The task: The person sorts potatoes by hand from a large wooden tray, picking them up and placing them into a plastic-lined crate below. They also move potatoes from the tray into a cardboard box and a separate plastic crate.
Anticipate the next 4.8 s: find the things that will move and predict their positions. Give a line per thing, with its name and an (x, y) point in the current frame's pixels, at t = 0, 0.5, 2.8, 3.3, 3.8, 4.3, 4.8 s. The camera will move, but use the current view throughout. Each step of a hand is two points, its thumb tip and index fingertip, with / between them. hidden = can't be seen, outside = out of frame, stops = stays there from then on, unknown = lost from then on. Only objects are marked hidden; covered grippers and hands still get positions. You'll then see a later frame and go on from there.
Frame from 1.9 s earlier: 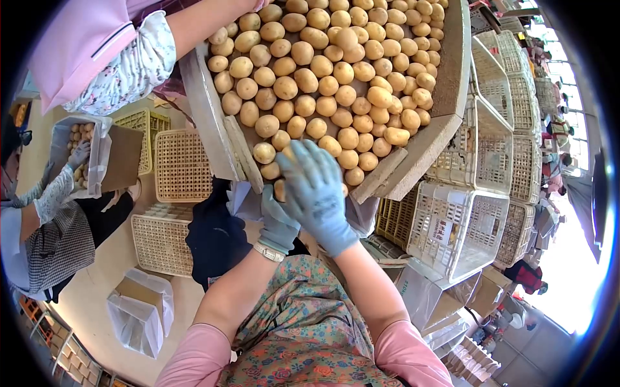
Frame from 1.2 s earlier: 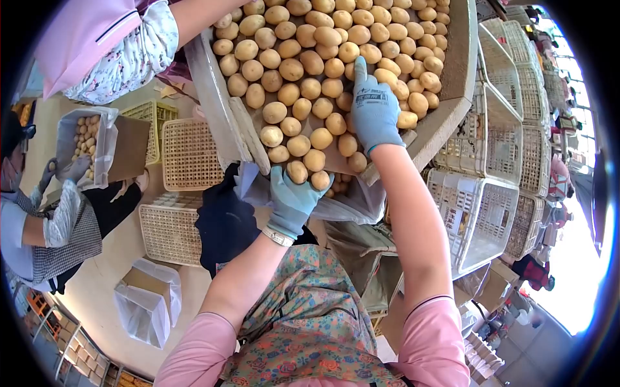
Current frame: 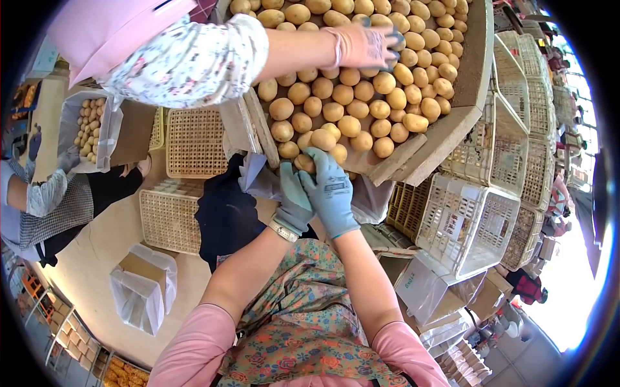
yellow potato: (305, 163) (331, 186) hidden hidden hidden hidden hidden
blemished yellow potato: hidden hidden hidden hidden (340, 187) (351, 238) (348, 237)
yellow potato: hidden hidden (303, 163) (320, 170) (319, 171) (323, 172) (324, 173)
left hand: (287, 157)/(311, 147) (285, 156)/(319, 147) (308, 161)/(321, 156) (317, 175)/(352, 176) (319, 170)/(354, 169) (346, 182)/(337, 157) (327, 168)/(331, 148)
right hand: (302, 176)/(311, 152) (351, 185)/(326, 171) (329, 240)/(321, 232) (333, 174)/(338, 169) (338, 189)/(337, 181) (344, 254)/(360, 212) (333, 251)/(355, 213)

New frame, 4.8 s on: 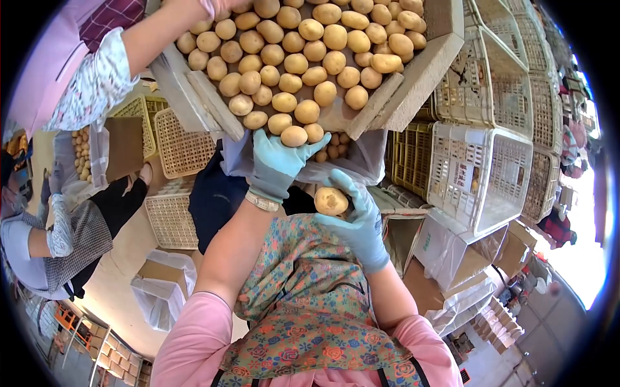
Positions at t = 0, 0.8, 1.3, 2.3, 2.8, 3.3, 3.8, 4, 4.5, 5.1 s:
yellow potato: (294, 136) (278, 127) hidden hidden hidden hidden hidden hidden hidden hidden
left hand: (294, 130)/(297, 108) (283, 130)/(287, 115) (259, 133)/(274, 114) (256, 135)/(279, 113) (265, 123)/(285, 107) (259, 122)/(286, 103) (257, 129)/(278, 109) (257, 128)/(277, 104) (248, 129)/(272, 107) (255, 123)/(286, 106)
right hand: (317, 219)/(334, 173) (281, 162)/(272, 139) (262, 138)/(251, 110) (274, 141)/(271, 118) (325, 191)/(332, 173) (324, 98)/(337, 69) (272, 119)/(256, 92) (238, 117)/(216, 91) (295, 118)/(294, 93) (324, 186)/(331, 160)

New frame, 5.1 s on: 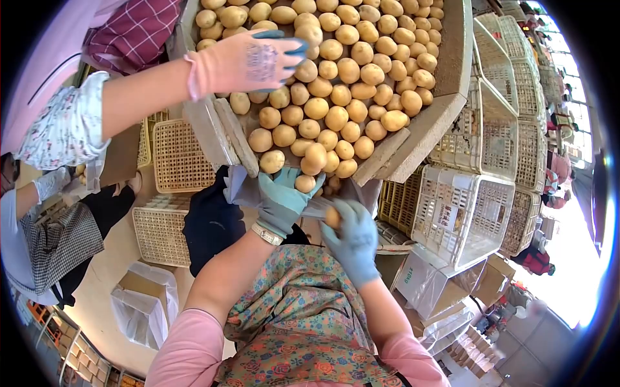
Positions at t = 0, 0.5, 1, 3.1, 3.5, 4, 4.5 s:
yellow potato: hidden (294, 165) (288, 184) hidden hidden hidden hidden
left hand: (270, 161)/(300, 147) (270, 161)/(292, 147) (274, 168)/(294, 157) (293, 172)/(288, 158) (270, 160)/(287, 145) (290, 142)/(291, 124) (275, 150)/(293, 136)
right hand: (327, 225)/(337, 203) (303, 179)/(301, 155) (350, 174)/(347, 155) (278, 166)/(275, 141) (266, 139)/(255, 106) (262, 134)/(259, 113) (251, 121)/(258, 112)

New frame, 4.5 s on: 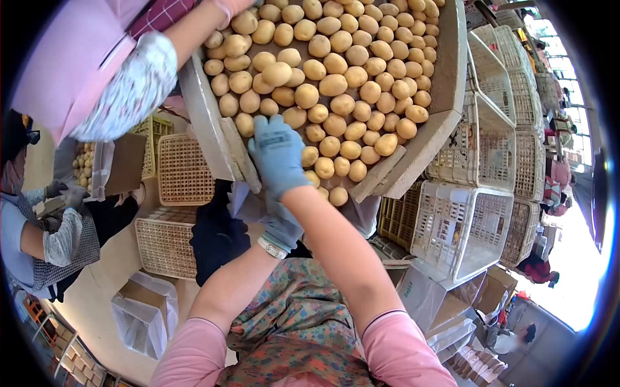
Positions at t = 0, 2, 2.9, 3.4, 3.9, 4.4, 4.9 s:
brownish yellow potato: hidden hidden (283, 146) (283, 146) (272, 154) (262, 163) (295, 200)
left hand: (277, 168)/(294, 154) (274, 178)/(295, 163) (271, 179)/(287, 167) (270, 175)/(294, 163) (275, 181)/(295, 164) (268, 178)/(292, 163) (278, 183)/(304, 178)
right hand: (255, 139)/(262, 131) (321, 231)/(330, 211) (307, 175)/(301, 150) (365, 281)/(368, 265) (258, 161)/(253, 140) (267, 178)/(261, 150) (286, 214)/(301, 185)

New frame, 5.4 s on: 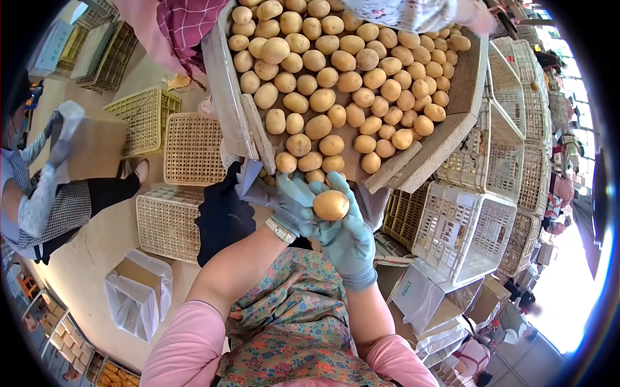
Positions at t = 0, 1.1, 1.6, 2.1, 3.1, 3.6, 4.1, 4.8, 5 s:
brownish yellow potato: (330, 205) (341, 228) hidden hidden hidden hidden hidden hidden hidden
large yellow potato: hidden hidden hidden (387, 110) (387, 110) (376, 143) (352, 175) hidden hidden
left hand: (303, 180)/(326, 170) (296, 162)/(320, 153) (332, 120)/(348, 99) (283, 161)/(307, 149) (340, 74)/(358, 61) (315, 175)/(326, 153) (334, 188)/(328, 159) (287, 163)/(313, 154) (287, 163)/(308, 156)
right hand: (346, 219)/(330, 177) (367, 224)/(337, 202) (363, 261)/(365, 246) (322, 171)/(314, 148) (296, 216)/(288, 190) (372, 154)/(390, 131) (336, 188)/(360, 160) (332, 189)/(348, 161) (319, 179)/(337, 145)

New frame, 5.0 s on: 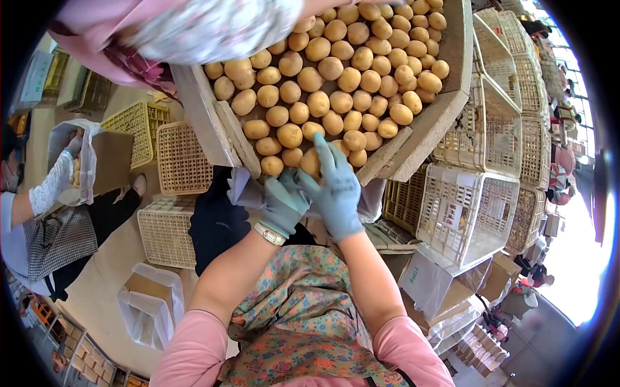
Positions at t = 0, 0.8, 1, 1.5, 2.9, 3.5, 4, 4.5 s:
oval yellow potato: (312, 162) (420, 263) (474, 285) hidden hidden hidden hidden hidden
round yellow potato: hidden hidden hidden hidden hidden (305, 167) (321, 199) (418, 251)
left hand: (274, 164)/(294, 154) (282, 157)/(306, 147) (280, 157)/(308, 148) (282, 163)/(305, 151) (265, 163)/(288, 149) (269, 163)/(301, 151) (274, 168)/(304, 160) (289, 160)/(306, 151)
right hand: (306, 177)/(319, 141) (425, 266)/(425, 254) (472, 280)/(468, 272) (329, 183)/(333, 152) (302, 169)/(287, 145) (330, 164)/(332, 140) (348, 191)/(318, 177) (431, 255)/(420, 243)

